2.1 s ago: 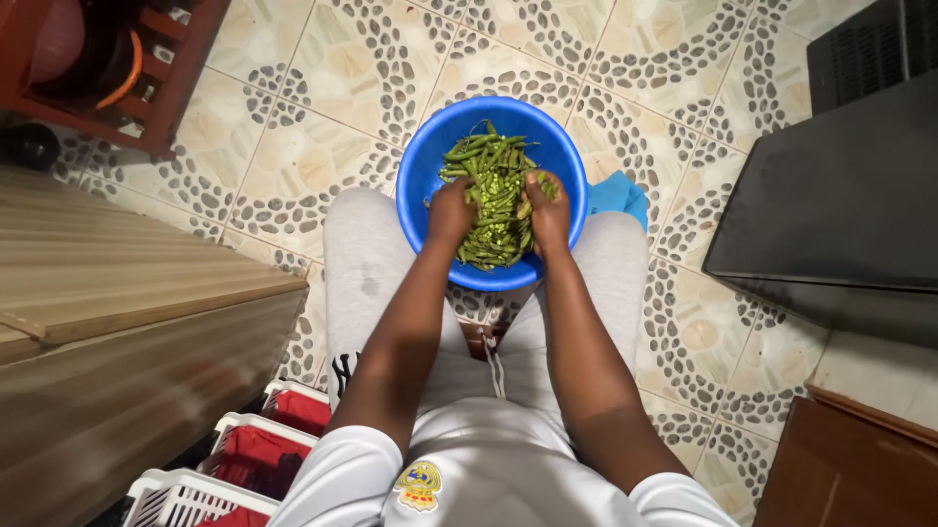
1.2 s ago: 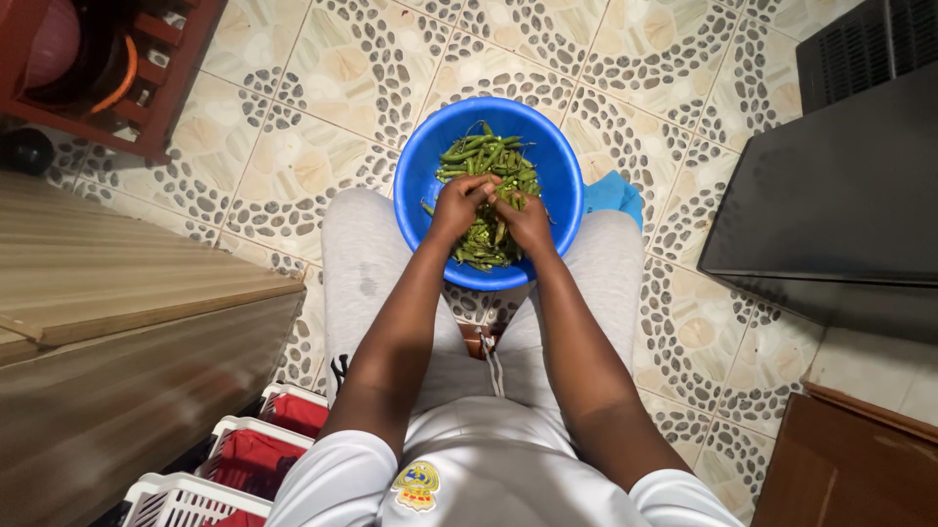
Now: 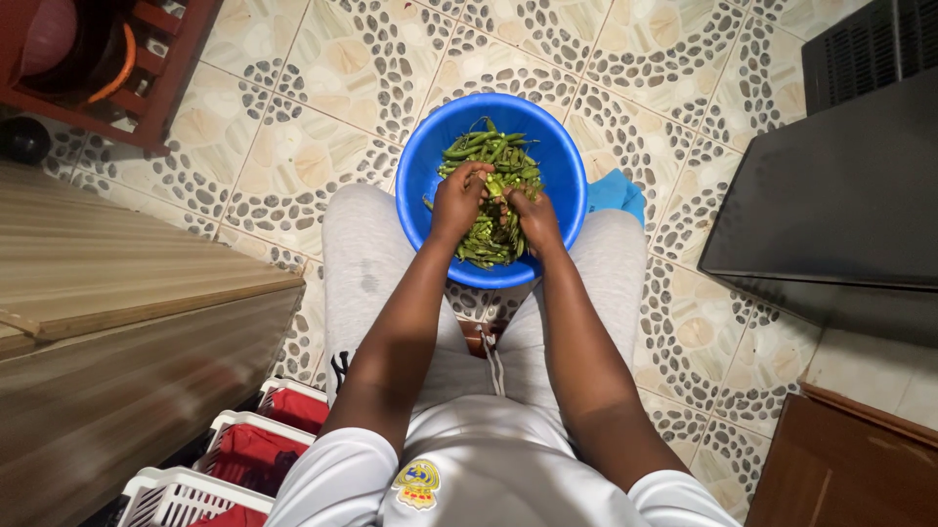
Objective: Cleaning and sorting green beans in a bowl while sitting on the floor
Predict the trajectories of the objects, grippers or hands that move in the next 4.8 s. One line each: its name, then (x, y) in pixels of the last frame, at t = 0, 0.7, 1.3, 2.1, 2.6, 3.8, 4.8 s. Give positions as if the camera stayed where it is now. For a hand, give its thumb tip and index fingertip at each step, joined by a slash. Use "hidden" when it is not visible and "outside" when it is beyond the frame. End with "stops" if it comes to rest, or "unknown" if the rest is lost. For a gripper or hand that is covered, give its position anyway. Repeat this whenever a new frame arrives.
left hand: (481, 171)/(491, 166) (492, 170)/(493, 160) (505, 228)/(500, 225) (492, 200)/(491, 170) (469, 191)/(463, 198) (506, 197)/(504, 192) (502, 197)/(495, 191)
right hand: (505, 186)/(506, 189) (516, 183)/(511, 191) (540, 179)/(528, 164) (518, 184)/(519, 182) (513, 180)/(516, 185) (518, 190)/(519, 190) (504, 186)/(510, 183)

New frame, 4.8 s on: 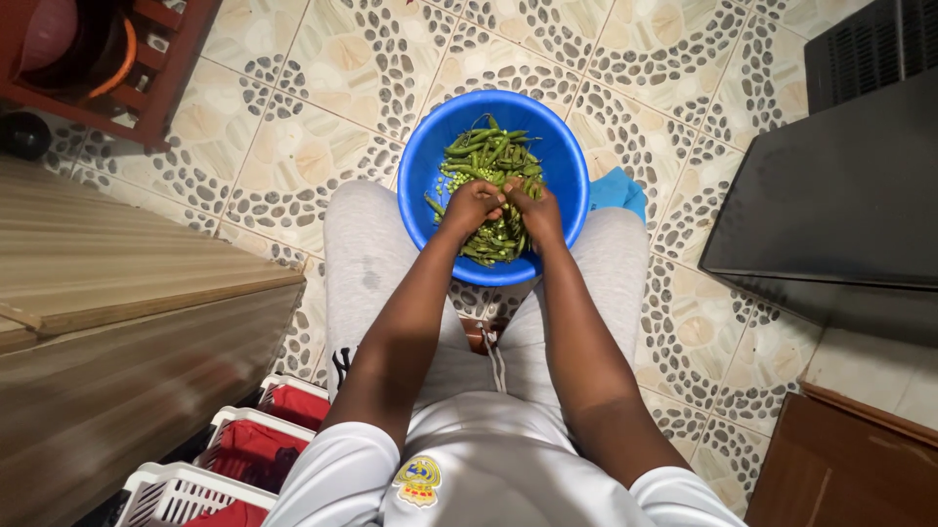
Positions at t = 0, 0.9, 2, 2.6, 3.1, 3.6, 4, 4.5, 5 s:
left hand: (503, 196)/(496, 190) (479, 187)/(487, 167) (493, 192)/(494, 184) (493, 203)/(497, 203) (486, 192)/(484, 197) (499, 189)/(497, 181) (491, 200)/(500, 185) (477, 205)/(476, 208) (496, 185)/(501, 177)
right hand: (505, 185)/(511, 182) (496, 197)/(500, 169) (503, 187)/(510, 183) (501, 197)/(514, 184) (499, 199)/(512, 202) (512, 183)/(516, 178) (510, 172)/(515, 175) (530, 171)/(527, 177) (486, 195)/(494, 197)

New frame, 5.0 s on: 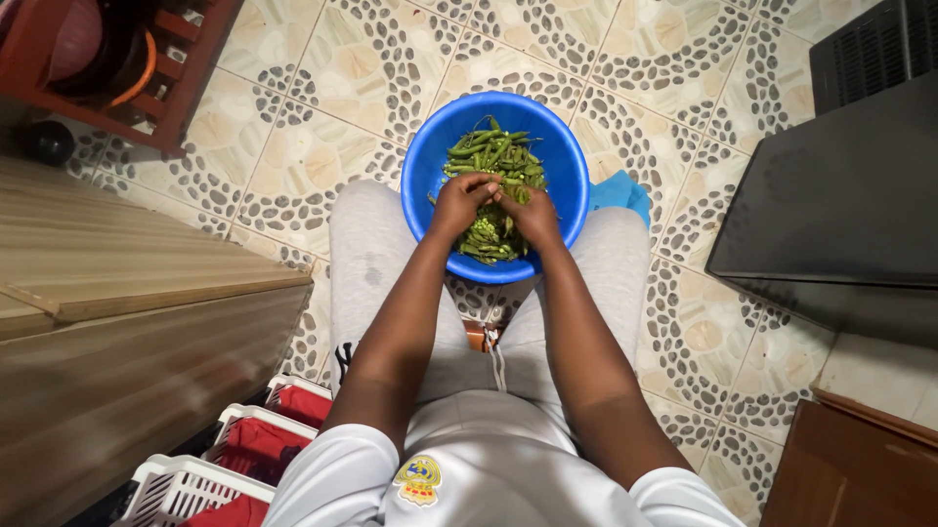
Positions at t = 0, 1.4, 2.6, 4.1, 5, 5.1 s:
left hand: (498, 184)/(503, 176) (495, 186)/(501, 179) (499, 191)/(503, 184) (494, 183)/(497, 195) (509, 193)/(505, 180) (513, 193)/(511, 180)
right hand: (488, 195)/(497, 196) (503, 193)/(504, 192) (503, 188)/(514, 186) (504, 180)/(508, 181) (506, 180)/(520, 172) (511, 174)/(517, 173)

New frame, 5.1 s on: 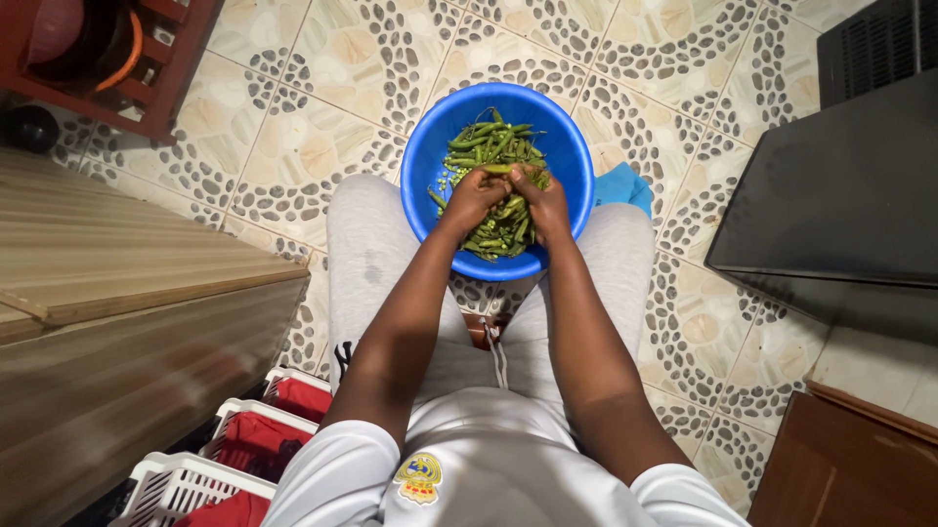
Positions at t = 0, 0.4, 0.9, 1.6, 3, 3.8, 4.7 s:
bunch of empty green pea pods: (535, 181) (550, 193) (534, 199) (531, 187) (544, 193) (532, 182) (535, 185)
left hand: (515, 187)/(512, 173) (482, 175)/(476, 180) (484, 183)/(482, 180) (508, 188)/(505, 185) (493, 180)/(493, 168) (511, 186)/(502, 168) (509, 191)/(507, 183)
right hand: (513, 168)/(520, 166) (555, 162)/(559, 164) (538, 164)/(537, 177) (508, 178)/(513, 178) (545, 162)/(545, 163) (508, 178)/(512, 172) (518, 184)/(521, 182)

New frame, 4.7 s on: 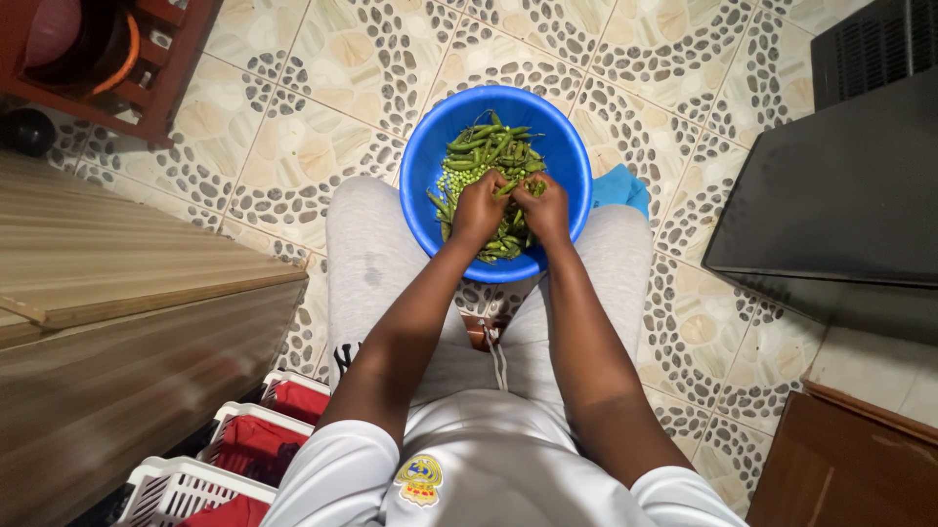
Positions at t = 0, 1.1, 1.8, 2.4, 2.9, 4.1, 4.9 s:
left hand: (508, 195)/(505, 187) (510, 185)/(506, 182) (496, 176)/(503, 183) (500, 180)/(507, 171) (507, 187)/(509, 178) (504, 183)/(499, 177) (500, 179)/(493, 174)
right hand: (517, 188)/(519, 186) (516, 172)/(520, 175) (521, 171)/(523, 177) (511, 178)/(516, 172) (505, 188)/(509, 185) (515, 173)/(518, 187) (509, 170)/(519, 172)

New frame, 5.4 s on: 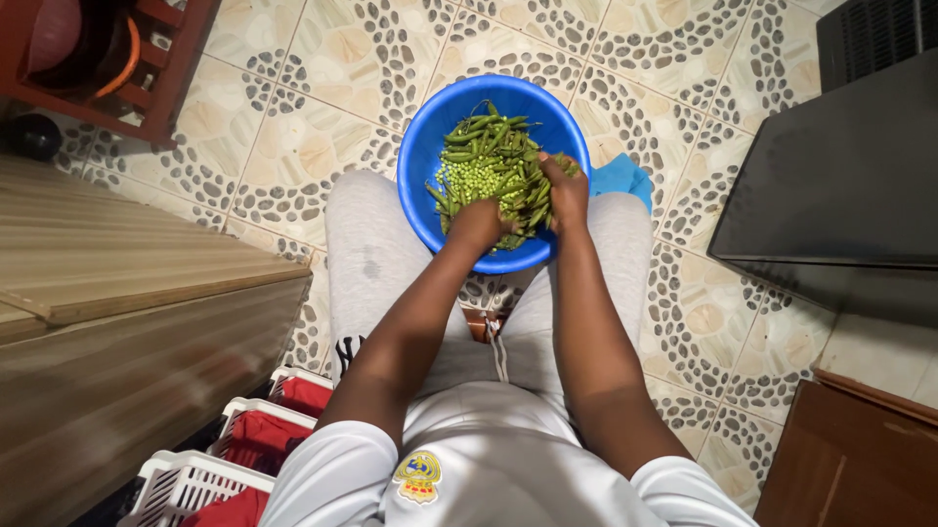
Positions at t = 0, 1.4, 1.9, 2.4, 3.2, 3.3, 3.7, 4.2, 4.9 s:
bunch of empty green pea pods: (548, 187) (682, 167) (655, 190) (655, 190) hidden hidden hidden hidden hidden
light blue bag: (621, 180) (621, 180) (604, 208) (623, 209) (650, 220) stops
left hand: (511, 225)/(495, 223) (510, 186)/(512, 184) (504, 191)/(507, 187) (502, 188)/(506, 185) (491, 217)/(483, 198) (478, 213)/(460, 189) (486, 198)/(465, 188) (473, 182)/(477, 165) (501, 193)/(506, 184)
right hand: (539, 152)/(546, 157) (634, 190)/(636, 195) (632, 233)/(652, 238) (659, 260)/(673, 243) (534, 196)/(547, 175) (513, 193)/(544, 174) (492, 201)/(507, 182) (514, 197)/(509, 182) (509, 187)/(513, 183)

